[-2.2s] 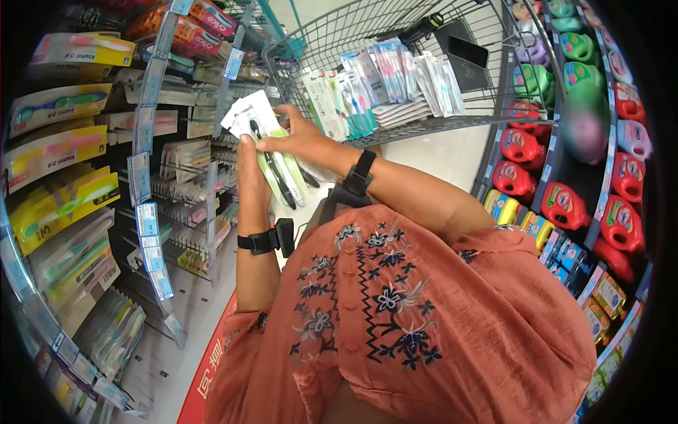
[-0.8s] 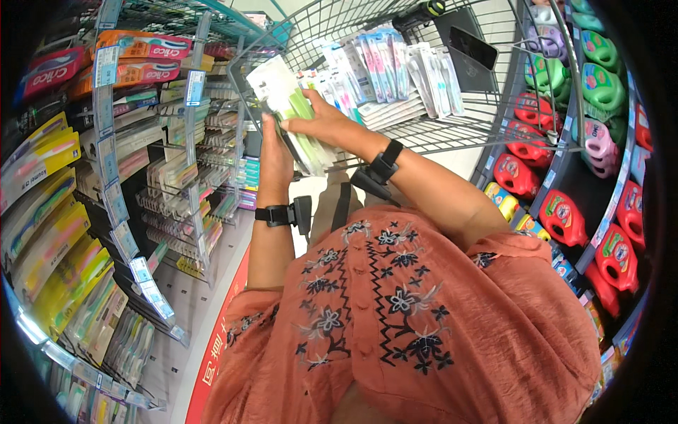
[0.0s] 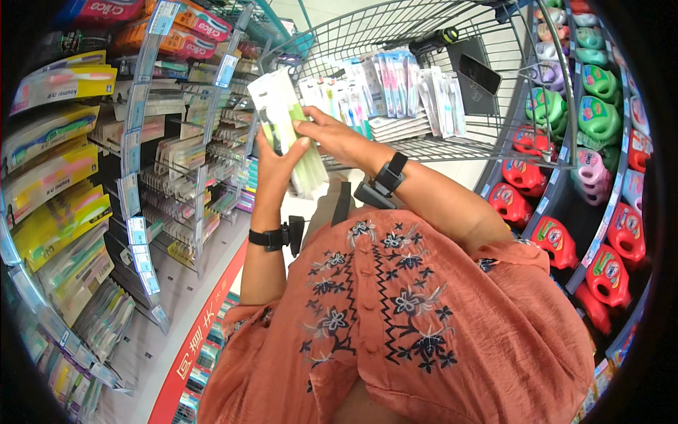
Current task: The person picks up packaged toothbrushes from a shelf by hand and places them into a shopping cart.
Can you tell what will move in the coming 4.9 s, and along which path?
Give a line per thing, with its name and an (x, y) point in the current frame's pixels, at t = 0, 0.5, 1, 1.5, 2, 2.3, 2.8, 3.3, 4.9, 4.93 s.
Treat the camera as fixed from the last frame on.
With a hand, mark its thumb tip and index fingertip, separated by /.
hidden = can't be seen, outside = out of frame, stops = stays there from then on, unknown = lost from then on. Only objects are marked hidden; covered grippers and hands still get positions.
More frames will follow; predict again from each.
stack of green and white toothbrush packs: (288, 132) (259, 161) (255, 165) (251, 162) (249, 162) (255, 159) (256, 166) (295, 141) (366, 98) (367, 98)
left hand: (305, 139)/(274, 119) (263, 164)/(258, 151) (254, 164)/(253, 152) (258, 164)/(249, 148) (246, 166)/(245, 148) (252, 163)/(252, 145) (266, 166)/(253, 156) (281, 147)/(285, 137) (359, 115)/(344, 105) (360, 115)/(345, 105)
right hand: (294, 123)/(290, 115) (275, 153)/(272, 143) (270, 158)/(269, 145) (269, 153)/(269, 143) (259, 159)/(257, 144) (265, 155)/(261, 141) (247, 175)/(253, 151) (287, 140)/(283, 125) (354, 95)/(343, 90) (355, 96)/(343, 91)

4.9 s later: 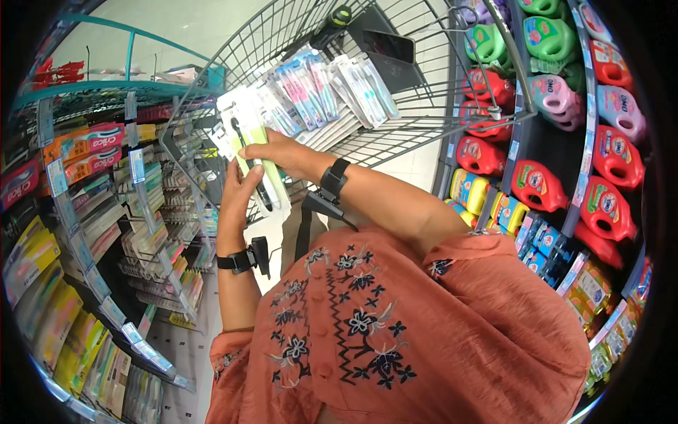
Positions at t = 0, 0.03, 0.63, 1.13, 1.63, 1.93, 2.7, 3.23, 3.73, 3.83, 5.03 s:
stack of green and white toothbrush packs: (252, 151) (253, 151) (284, 129) (295, 126) (278, 76) (277, 65) (286, 59) (275, 61) (268, 71) stops
left hand: (258, 166)/(248, 152) (258, 166)/(248, 152) (290, 146)/(270, 127) (305, 147)/(280, 124) (281, 108)/(257, 76) (274, 91)/(257, 60) (279, 82)/(269, 54) (273, 88)/(262, 69) (213, 150)/(198, 141) (181, 180)/(170, 174) (128, 285)/(126, 275)
right hand: (242, 151)/(236, 144) (243, 152)/(236, 145) (278, 131)/(269, 127) (296, 133)/(290, 130) (307, 134)/(306, 136) (314, 139)/(311, 139) (323, 144)/(316, 145) (311, 143)/(305, 145) (251, 149)/(251, 155) (228, 167)/(231, 170) (140, 261)/(128, 240)

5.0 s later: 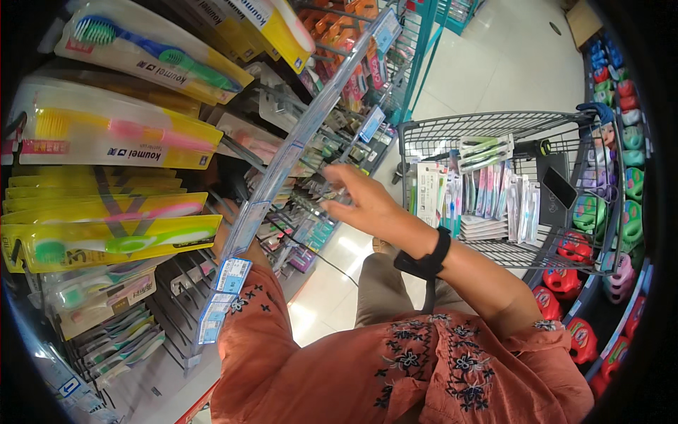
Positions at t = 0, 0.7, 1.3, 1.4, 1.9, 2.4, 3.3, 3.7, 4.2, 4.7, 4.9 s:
stack of pink and white toothbrush packs: (254, 143) (260, 152) (260, 178) (270, 173) (295, 194) (320, 212) (346, 229) (368, 242) (398, 250) (395, 270) (397, 274)
left hand: (212, 211)/(215, 201) (210, 180)/(215, 165) (218, 162)/(242, 140) (218, 167)/(240, 142) (235, 180)/(256, 170) (286, 191)/(272, 172) (280, 205)/(293, 179) (301, 216)/(329, 187) (371, 207)/(389, 200) (377, 219)/(395, 211) (377, 224)/(395, 213)
right hand: (325, 206)/(328, 173) (263, 177)/(279, 137) (290, 216)/(311, 164) (293, 217)/(315, 166) (310, 237)/(336, 187) (331, 251)/(358, 206) (361, 272)/(379, 222) (383, 282)/(402, 230) (395, 286)/(417, 234) (396, 311)/(413, 258) (399, 318)/(415, 262)

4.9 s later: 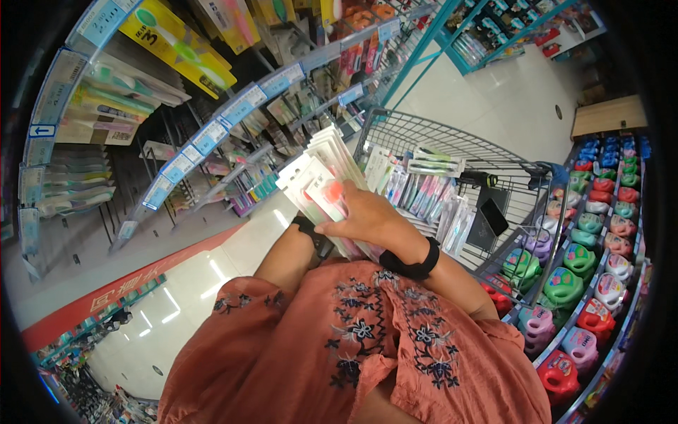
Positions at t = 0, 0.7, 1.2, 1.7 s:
right hand: (321, 230)/(346, 195) (318, 224)/(345, 189) (326, 227)/(343, 192) (356, 195)/(348, 186)

